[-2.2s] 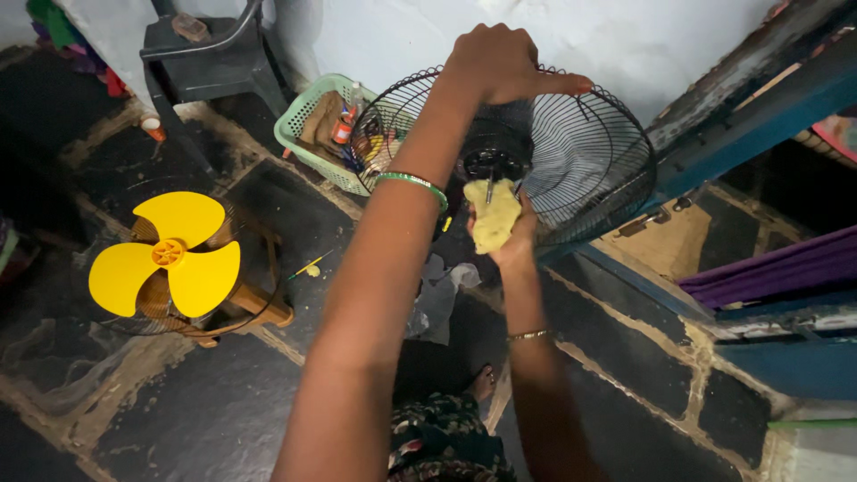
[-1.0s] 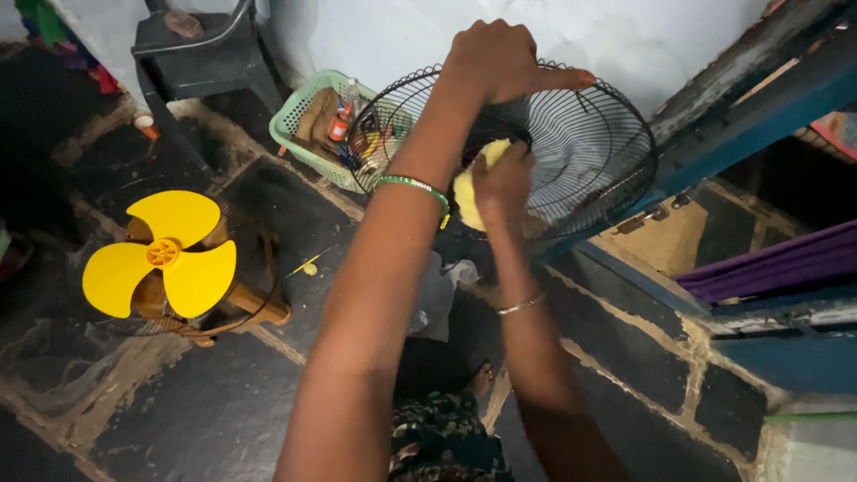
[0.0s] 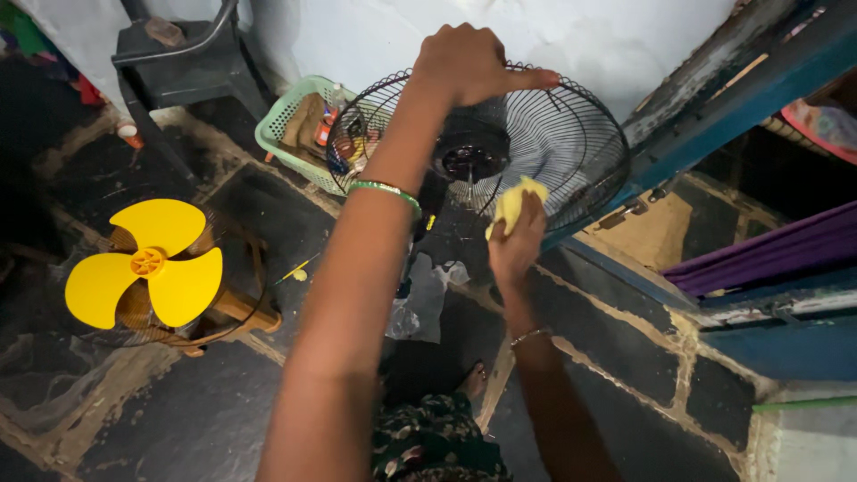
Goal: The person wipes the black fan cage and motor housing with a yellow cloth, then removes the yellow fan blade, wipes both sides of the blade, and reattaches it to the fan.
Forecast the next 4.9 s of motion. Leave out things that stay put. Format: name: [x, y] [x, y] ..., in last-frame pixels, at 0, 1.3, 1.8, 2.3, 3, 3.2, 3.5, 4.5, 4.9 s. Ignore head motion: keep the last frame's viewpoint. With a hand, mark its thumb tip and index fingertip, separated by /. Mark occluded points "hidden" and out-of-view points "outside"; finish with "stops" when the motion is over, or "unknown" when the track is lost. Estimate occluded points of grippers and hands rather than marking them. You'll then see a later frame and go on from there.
yellow cloth: [514, 205] [482, 167] [459, 241] [441, 158] [528, 112] [546, 56] [390, 74] [515, 60] [544, 74]
black pedestal fan with wire cage: [474, 147] [465, 143] [476, 141] [480, 133] [487, 101] [486, 110] [495, 104] [485, 107] [493, 106]
left hand: [556, 90]/[484, 85] [551, 86]/[480, 83] [561, 86]/[486, 83] [563, 68]/[489, 67] [571, 28]/[497, 40] [584, 23]/[522, 31] [587, 15]/[526, 13] [587, 12]/[516, 21] [601, 10]/[537, 19]
right hand: [496, 221]/[519, 187] [474, 198]/[485, 163] [463, 228]/[468, 201] [411, 183]/[454, 159] [513, 111]/[561, 108] [560, 51]/[597, 63] [429, 80]/[456, 48] [498, 80]/[526, 56] [537, 76]/[582, 77]

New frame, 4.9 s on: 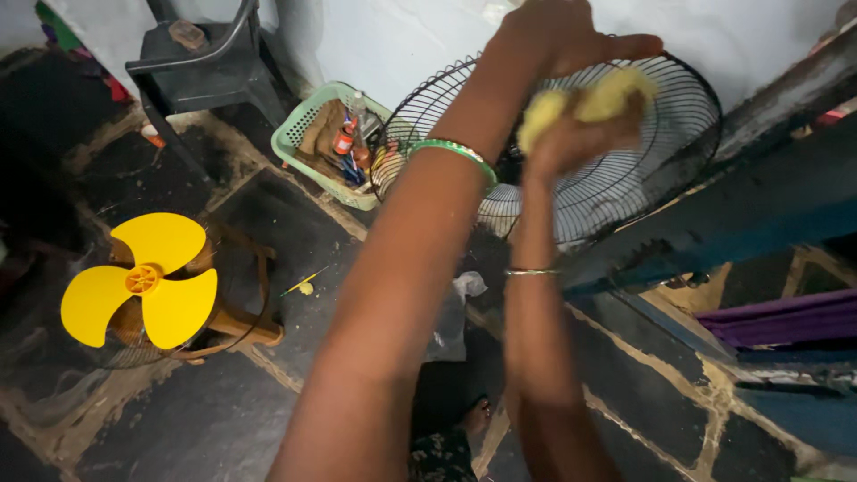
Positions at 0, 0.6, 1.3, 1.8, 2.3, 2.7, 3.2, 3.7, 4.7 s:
yellow cloth: [578, 107] [461, 214] [414, 280] [393, 288] [360, 297] [365, 317] [383, 220] [329, 203] [299, 244]
black pedestal fan with wire cage: [516, 150] [468, 138] [366, 170] [309, 239] [280, 275] [273, 254] [249, 279] [303, 209] [313, 193]
left hand: [653, 53]/[574, 53] [550, 37]/[535, 18] [358, 70]/[350, 69] [325, 169]/[296, 161] [309, 214]/[279, 199] [317, 181]/[265, 170] [312, 222]/[247, 159] [303, 262]/[309, 256] [314, 233]/[334, 228]
right hand: [570, 109]/[623, 113] [453, 231]/[463, 208] [422, 250]/[418, 253] [409, 259]/[394, 261] [372, 269]/[356, 270] [367, 281]/[367, 289] [375, 235]/[392, 204] [331, 228]/[315, 207] [339, 259]/[311, 239]

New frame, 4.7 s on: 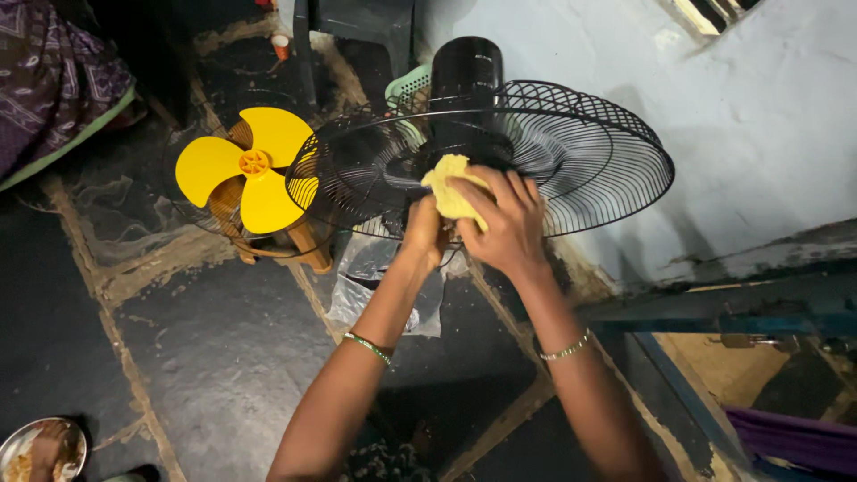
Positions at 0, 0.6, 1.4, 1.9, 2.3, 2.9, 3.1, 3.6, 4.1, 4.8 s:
yellow cloth: [454, 189] [473, 188] [492, 219] [483, 236] [485, 237] [495, 265] [492, 266] [456, 237] [448, 226] [503, 223]
black pedestal fan with wire cage: [469, 150] [468, 152] [468, 159] [473, 161] [469, 160] [494, 186] [494, 186] [501, 176] stops
left hand: [447, 187]/[462, 189] [454, 175]/[464, 183] [455, 183]/[460, 192] [469, 221]/[472, 215] [469, 218]/[467, 217] [448, 241]/[444, 234] [420, 185]/[402, 132] [429, 161]/[436, 144] [413, 165]/[425, 138] [399, 151]/[406, 132]
right hand: [482, 216]/[469, 188] [484, 211]/[486, 182] [500, 211]/[498, 199] [491, 209]/[484, 211] [471, 198]/[463, 201] [506, 232]/[488, 232] [506, 236]/[489, 236] [464, 229]/[484, 220] [449, 220]/[477, 205] [499, 229]/[506, 208]

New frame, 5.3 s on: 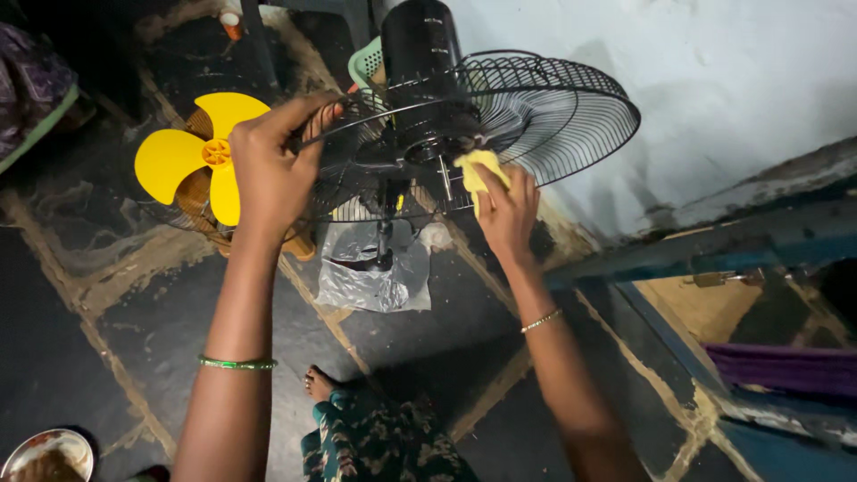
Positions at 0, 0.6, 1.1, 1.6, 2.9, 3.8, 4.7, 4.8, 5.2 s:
yellow cloth: [481, 175] [532, 189] [632, 192] [561, 82] [579, 37] [520, 101] [481, 89] [479, 84] [368, 129]
black pedestal fan with wire cage: [437, 134] [433, 142] [450, 93] stops
black power cord: hidden hidden [428, 132] [455, 108] [422, 38] [445, 74] [426, 51] [425, 50] [449, 62]
left hand: [326, 118]/[328, 95] [336, 96]/[349, 84] [402, 139]/[412, 83] [441, 130]/[452, 100] [387, 104]/[372, 102] [434, 105]/[421, 101] [399, 60]/[405, 32] [397, 54]/[399, 34] [427, 67]/[433, 52]
right hand: [480, 189]/[476, 159] [527, 201]/[543, 171] [640, 182]/[655, 172] [555, 114]/[537, 99] [564, 45]/[530, 25] [498, 107]/[466, 72] [493, 112]/[481, 72] [490, 103]/[470, 68] [408, 130]/[374, 130]

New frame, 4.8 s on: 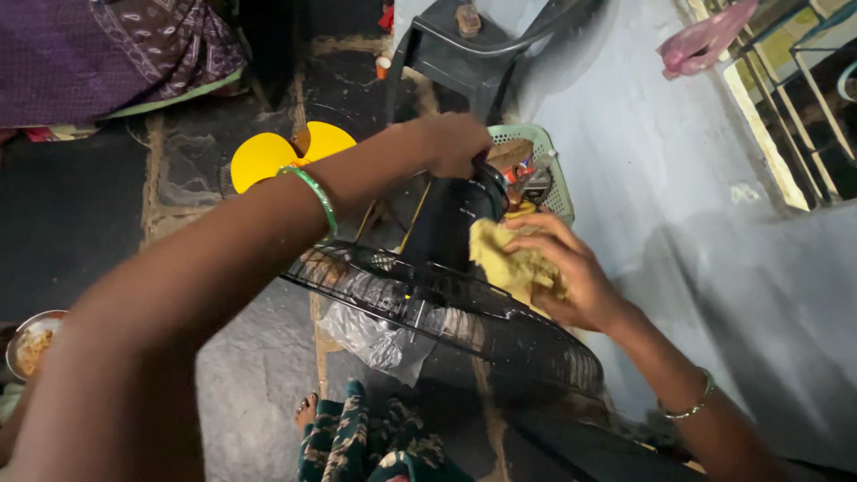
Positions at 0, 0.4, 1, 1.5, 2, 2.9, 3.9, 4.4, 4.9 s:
yellow cloth: [512, 262] [394, 248] [539, 292] [395, 242] [513, 220] [504, 303] [562, 314] [622, 319] [442, 237]
black pedestal fan with wire cage: [434, 284] [434, 284] [434, 284] [434, 284] [434, 284] [452, 291] [452, 286] [452, 298] [458, 307]
black power cord: [494, 187] [509, 210] [505, 205] [511, 195] [493, 171] [476, 221] [463, 249] [472, 265] hidden
left hand: [466, 181]/[478, 163] [485, 207]/[499, 194] [473, 193]/[490, 178] [489, 183]/[503, 169] [485, 162]/[493, 153] [462, 229]/[467, 228] [461, 250]/[422, 225] [421, 209]/[423, 201] [369, 283]/[371, 207]
right hand: [515, 283]/[508, 246] [431, 264]/[399, 251] [554, 315]/[536, 299] [431, 285]/[404, 267] [514, 240]/[521, 216] [520, 327]/[505, 312] [581, 315]/[567, 307] [612, 310]/[601, 289] [439, 224]/[434, 224]

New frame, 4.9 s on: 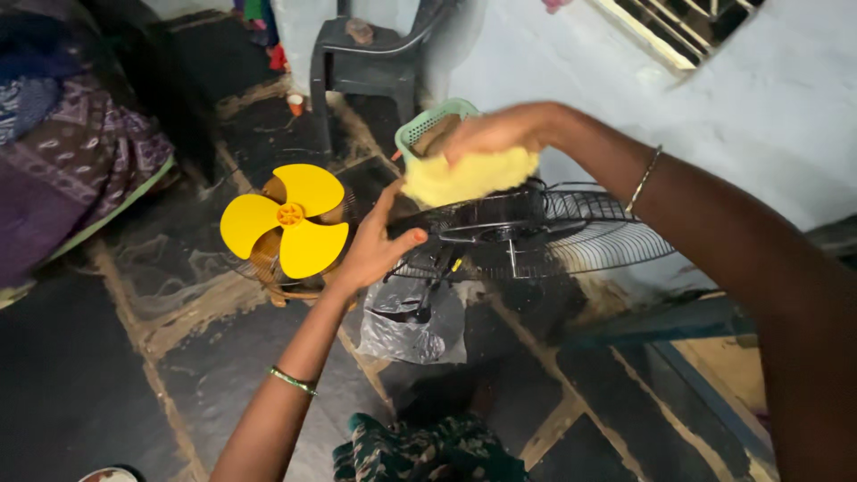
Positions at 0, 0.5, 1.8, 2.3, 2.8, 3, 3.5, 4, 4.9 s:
yellow cloth: [466, 175] [528, 176] [501, 292] [488, 229] [546, 250] [521, 230] [508, 251] [524, 283] [521, 268]
black pedestal fan with wire cage: [502, 222] [506, 223] [508, 214] [513, 199] [512, 215] stops
left hand: [429, 231]/[400, 176] [427, 225]/[407, 172] [526, 215]/[512, 175] [525, 211]/[507, 172] [516, 210]/[499, 174] [518, 212]/[501, 174] [519, 211]/[499, 174] [519, 207]/[501, 173] [528, 215]/[511, 174]
right hand: [461, 164]/[454, 170] [509, 178]/[514, 182] [490, 293]/[519, 271] [490, 248]/[491, 218] [530, 269]/[548, 242] [520, 255]/[524, 227] [505, 262]/[520, 234] [520, 253]/[519, 252] [518, 246]/[527, 247]

